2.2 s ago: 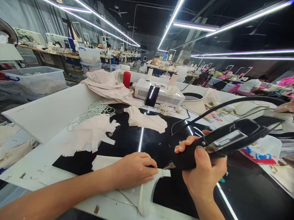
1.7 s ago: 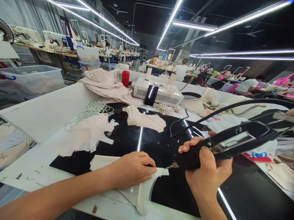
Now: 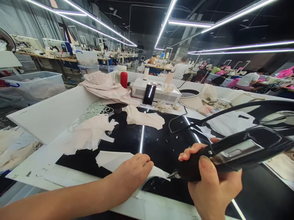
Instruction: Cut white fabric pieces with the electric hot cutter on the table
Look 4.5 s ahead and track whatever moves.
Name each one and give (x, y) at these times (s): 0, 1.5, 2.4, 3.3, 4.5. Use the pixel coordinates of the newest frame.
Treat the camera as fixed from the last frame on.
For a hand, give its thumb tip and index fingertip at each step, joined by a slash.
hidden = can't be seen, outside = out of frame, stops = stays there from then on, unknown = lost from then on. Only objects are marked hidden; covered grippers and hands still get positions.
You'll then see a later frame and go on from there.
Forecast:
black electric hot cutter: (230, 154) (222, 148) (204, 137) (203, 139) (205, 136)
white fabric piece: (129, 165) (130, 162) (132, 162) (133, 162) (139, 168)
left hand: (136, 170)/(150, 170) (155, 210)/(156, 176) (154, 212)/(157, 177) (148, 211)/(151, 177) (125, 165)/(138, 170)
right hand: (198, 151)/(211, 142) (193, 145)/(205, 137) (177, 140)/(188, 131) (177, 138)/(190, 130) (182, 135)/(195, 126)

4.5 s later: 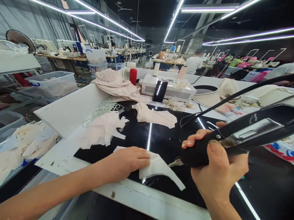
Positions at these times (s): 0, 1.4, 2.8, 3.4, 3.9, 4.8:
black electric hot cutter: (234, 138) (257, 161) (242, 152) (235, 143) (232, 141) (221, 134)
white fabric piece: (151, 166) (147, 164) stops
left hand: (136, 161)/(149, 167) (167, 183)/(166, 187) (160, 177)/(169, 179) (159, 177)/(168, 179) (160, 183)/(164, 173) (161, 181)/(162, 171)
right hand: (204, 136)/(218, 126) (216, 159)/(227, 145) (211, 151)/(222, 137) (201, 142)/(216, 133) (197, 141)/(210, 133) (190, 134)/(203, 127)

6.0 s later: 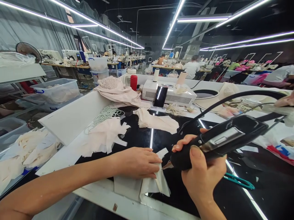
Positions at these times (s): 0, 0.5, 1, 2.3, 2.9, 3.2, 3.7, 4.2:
black electric hot cutter: (218, 141) (219, 142) (220, 142) (216, 137) (209, 132) (208, 130) (211, 127) (220, 127)
white fabric piece: (142, 182) (144, 184) (145, 186) (146, 188) (147, 189) (146, 188) (142, 186) (144, 184)
left hand: (157, 178)/(153, 171) (154, 179)/(152, 170) (155, 183)/(155, 169) (152, 187)/(157, 171) (154, 187)/(159, 171) (154, 187)/(160, 171) (152, 176)/(156, 165) (157, 171)/(156, 169)
right hand: (189, 142)/(201, 131) (189, 142)/(201, 131) (189, 143)/(200, 134) (183, 137)/(197, 128) (178, 132)/(191, 125) (177, 130)/(191, 123) (184, 131)/(194, 124) (208, 158)/(205, 141)

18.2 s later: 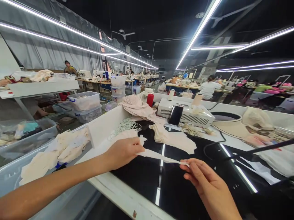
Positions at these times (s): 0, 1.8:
black electric hot cutter: (275, 205) (256, 153)
white fabric piece: (158, 156) (151, 190)
left hand: (136, 153)/(140, 156) (190, 210)/(187, 203)
right hand: (189, 161)/(182, 162) (215, 149)/(237, 146)

